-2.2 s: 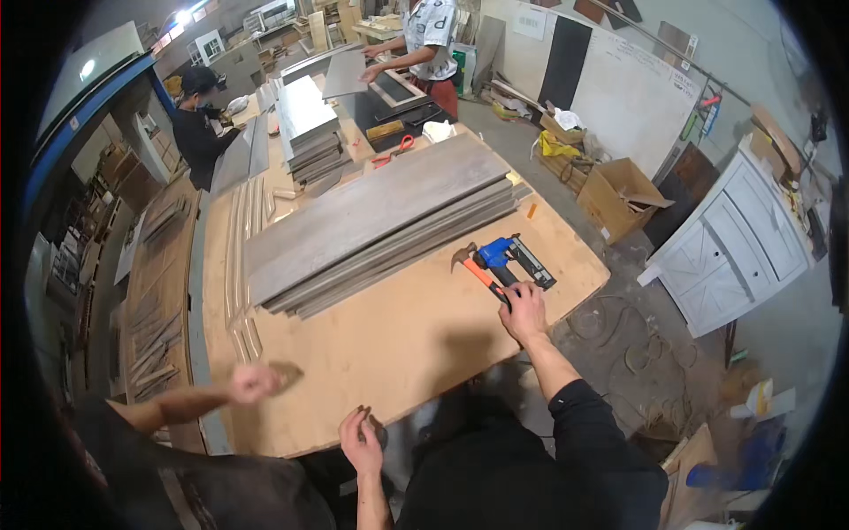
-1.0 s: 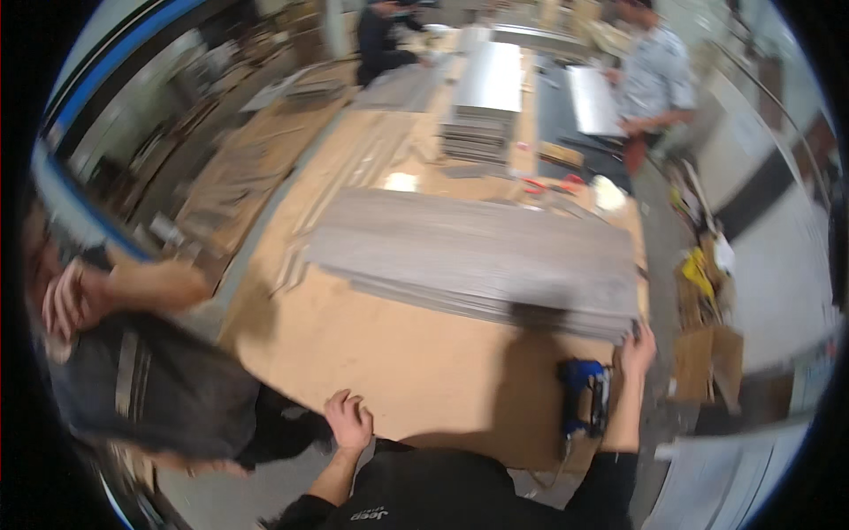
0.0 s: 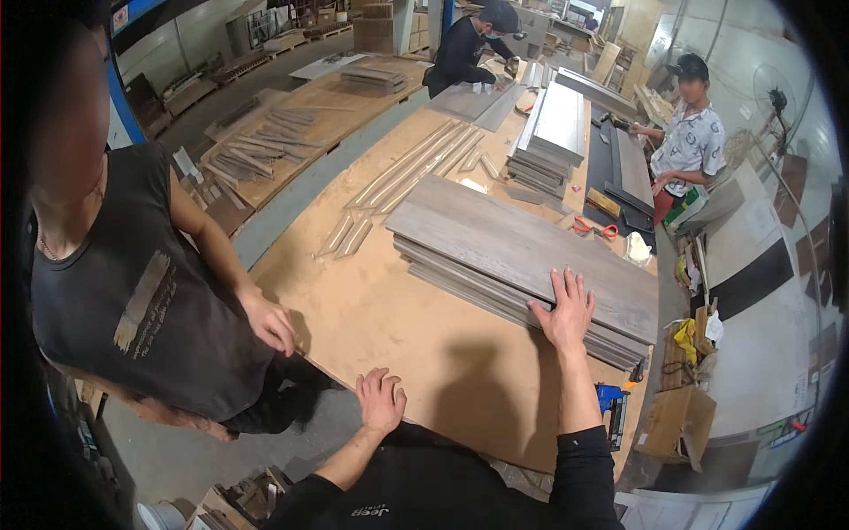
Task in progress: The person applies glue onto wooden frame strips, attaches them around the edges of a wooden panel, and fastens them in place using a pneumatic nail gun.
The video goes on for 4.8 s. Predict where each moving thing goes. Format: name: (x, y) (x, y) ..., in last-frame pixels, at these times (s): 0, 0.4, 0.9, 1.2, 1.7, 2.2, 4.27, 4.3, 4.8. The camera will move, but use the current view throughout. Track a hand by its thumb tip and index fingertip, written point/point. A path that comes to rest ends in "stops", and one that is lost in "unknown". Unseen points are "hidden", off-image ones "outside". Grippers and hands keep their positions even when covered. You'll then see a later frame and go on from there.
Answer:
grey wooden panel: (528, 249) (451, 324) (439, 375) (444, 377) (460, 375) (471, 378) stops
left hand: (401, 390)/(396, 377) (335, 336)/(350, 338) (301, 300)/(313, 301) (327, 332)/(319, 307) (349, 339)/(339, 317) (343, 278)/(339, 268) (453, 319)/(457, 303) (457, 325)/(461, 307) (459, 368)/(471, 344)
right hand: (539, 302)/(558, 269) (500, 396)/(491, 364) (452, 421)/(458, 402) (556, 419)/(571, 408) (604, 421)/(626, 413) (555, 418)/(579, 410) (480, 404)/(448, 410) (481, 404)/(449, 411) (493, 398)/(463, 397)

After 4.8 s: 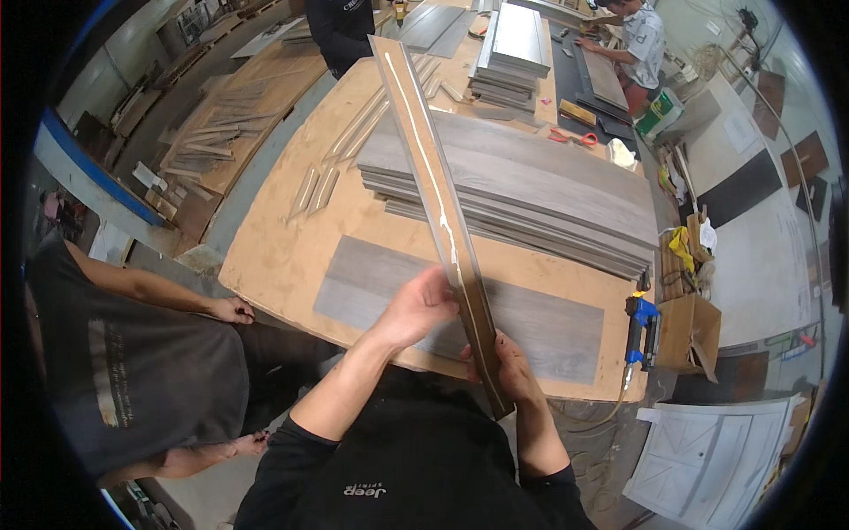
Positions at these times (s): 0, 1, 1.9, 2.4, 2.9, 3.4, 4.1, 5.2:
long mitred frame strip: (446, 232) (473, 282) (471, 292) (477, 292) (465, 285) (451, 281) stops
short mitred frame strip: (324, 189) (324, 189) (324, 189) (324, 189) (324, 189) (330, 182) (416, 245) (561, 326)
left hand: (461, 302)/(468, 273) (401, 289)/(412, 263) (422, 287)/(432, 263) (384, 269)/(385, 246) (356, 255)/(357, 238) (338, 201)/(329, 179) (414, 291)/(413, 252) (543, 333)/(563, 306)
right hand: (504, 329)/(472, 334) (527, 314)/(543, 292) (597, 323)/(601, 317) (609, 324)/(613, 318) (610, 325)/(613, 321) (563, 308)/(579, 303) (425, 267)/(415, 258) (555, 337)/(538, 310)

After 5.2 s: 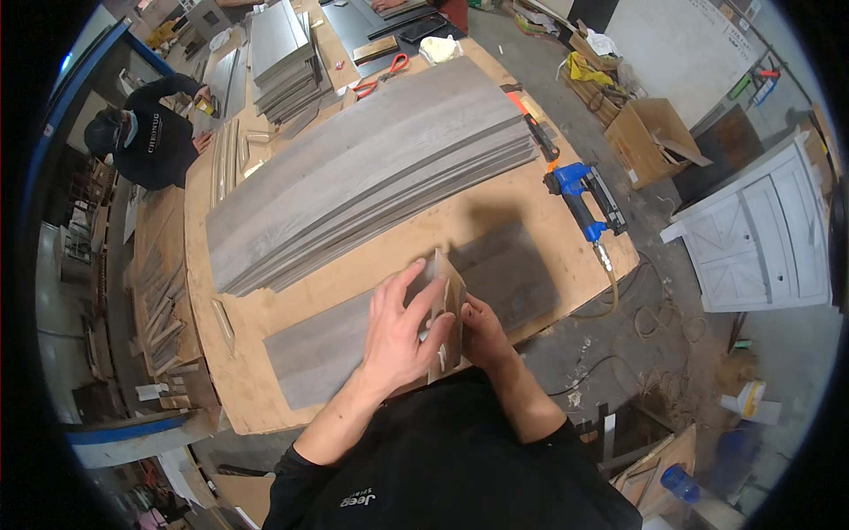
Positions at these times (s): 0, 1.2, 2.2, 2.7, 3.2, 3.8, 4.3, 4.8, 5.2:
long mitred frame strip: (365, 302) (396, 294) (401, 295) (401, 297) (404, 296) (404, 295) (404, 293) (402, 293) (396, 293)
short mitred frame strip: (444, 311) (531, 251) (531, 245) (553, 246) (530, 244) stops
left hand: (444, 318)/(441, 281) (494, 252)/(490, 230) (498, 257)/(492, 231) (500, 255)/(492, 231) (501, 255)/(494, 231) (502, 256)/(494, 232) (499, 255)/(494, 231) (501, 256)/(493, 231) (499, 256)/(488, 222)
right hand: (467, 306)/(436, 287) (519, 268)/(536, 245) (517, 258)/(534, 242) (546, 252)/(558, 235) (525, 260)/(539, 237) (519, 260)/(534, 239) (519, 259)/(534, 237) stops

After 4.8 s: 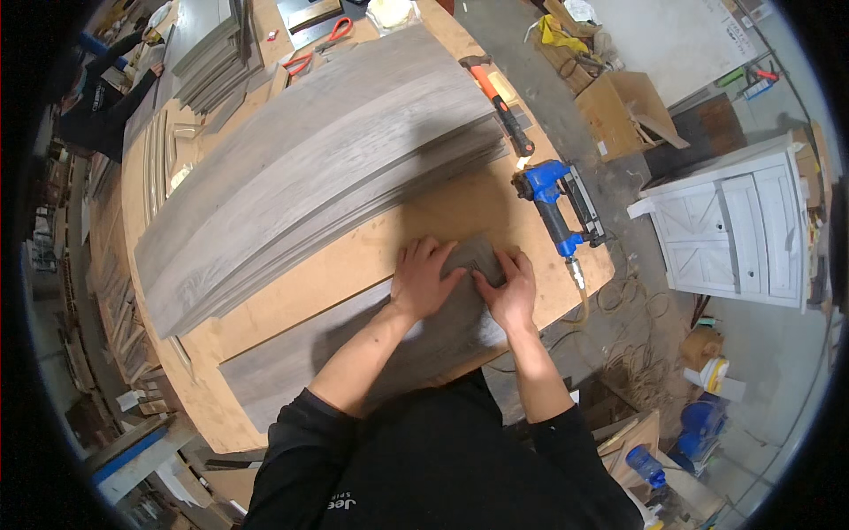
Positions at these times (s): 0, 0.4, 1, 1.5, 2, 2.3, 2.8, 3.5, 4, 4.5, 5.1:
long mitred frame strip: (353, 306) (345, 307) (348, 297) (321, 325) stops
short mitred frame strip: (494, 269) (490, 264) (495, 268) (489, 292) stops
short mitred frame strip: (182, 354) (182, 354) (182, 354) (172, 351) (186, 357) (206, 371) (198, 377) (196, 381) (202, 369) (206, 375) (202, 377)
left hand: (461, 272)/(452, 241) (459, 272)/(446, 232) (456, 282)/(449, 246) (207, 358)/(189, 353) (208, 356)/(184, 347) (202, 353)/(205, 356) (204, 352)/(207, 359) (204, 350)/(206, 355) (209, 348)/(210, 353) (206, 345)/(211, 350) (172, 350)/(178, 354)
right hand: (481, 272)/(499, 249) (482, 268)/(496, 242) (491, 264)/(502, 234) (354, 339)/(349, 318) (253, 375)/(241, 357) (217, 367)/(202, 350) (215, 363)/(202, 351) (228, 384)/(211, 365) (242, 396)/(229, 379) (249, 401)/(234, 379) (295, 427)/(291, 413)

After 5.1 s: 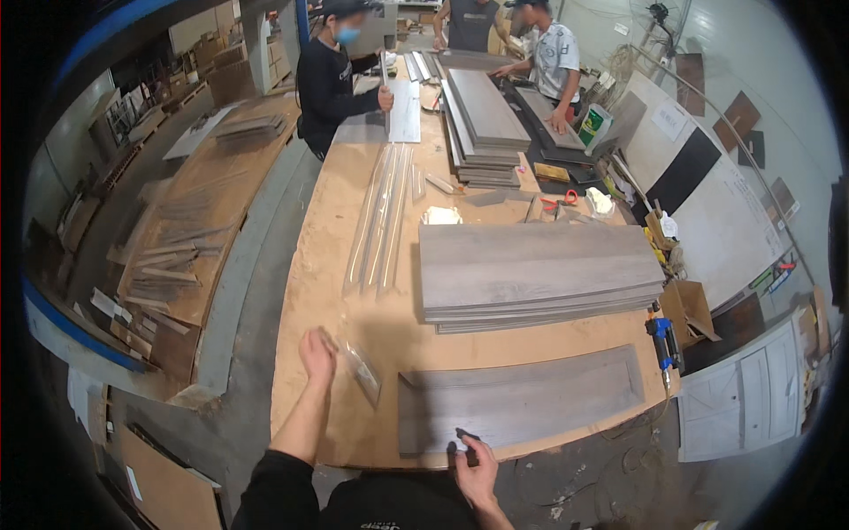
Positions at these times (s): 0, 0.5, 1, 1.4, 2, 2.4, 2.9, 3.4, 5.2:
pale yellow rag: (443, 216) (443, 216) (443, 220) (362, 278) (416, 390) (410, 362) (382, 350) (391, 361) (490, 469)
left hand: (316, 327)/(322, 336) (426, 233)/(426, 224) (438, 201)/(434, 199) (356, 280)/(355, 283) (354, 394)/(351, 380) (328, 371)/(313, 351) (328, 368)/(313, 351) (327, 368)/(313, 350) (345, 379)/(350, 351)
right hand: (459, 451)/(465, 436) (470, 437)/(475, 428) (473, 446)/(478, 441) (417, 378)/(419, 365) (427, 370)/(408, 376) (409, 354)/(401, 359) (373, 354)/(381, 342) (383, 363)/(391, 355) (511, 455)/(486, 435)

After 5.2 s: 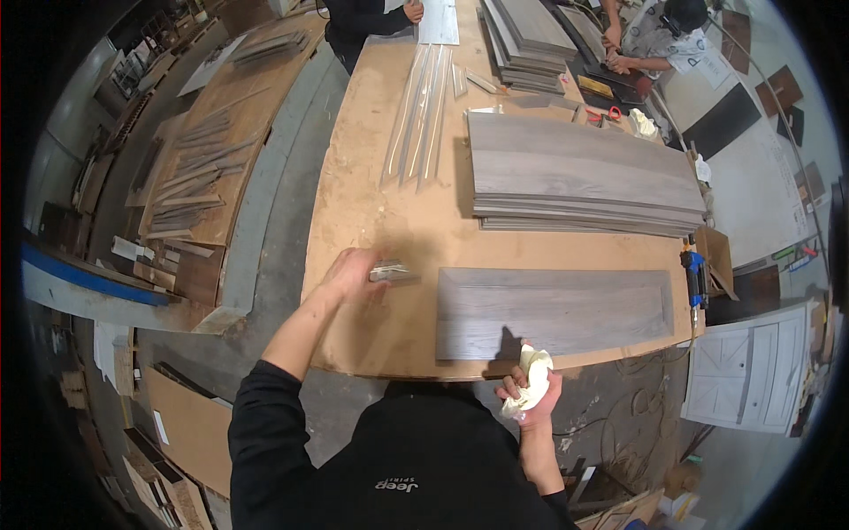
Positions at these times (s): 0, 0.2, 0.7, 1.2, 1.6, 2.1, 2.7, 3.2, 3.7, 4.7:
short mitred frame strip: (390, 274) (388, 273) (365, 271) (450, 281) (483, 295) (440, 312) (441, 305) (439, 306) (442, 304) (450, 295)
pale yellow rag: (529, 380) (529, 367) (448, 248) (453, 234) stops
left hand: (379, 278)/(386, 247) (378, 283)/(382, 248) (369, 287)/(346, 254) (452, 292)/(427, 250) (477, 297)/(443, 270) (465, 312)/(431, 302) (452, 318)/(425, 300) (452, 315)/(431, 298) (452, 316)/(429, 298) (460, 302)/(436, 287)
right hand: (552, 366)/(527, 341) (552, 357)/(531, 330) (452, 248)/(456, 221) (466, 300)/(462, 269) (498, 320)/(509, 287) (485, 341)/(487, 316) (479, 288)/(472, 266) (478, 289)/(469, 270) stops

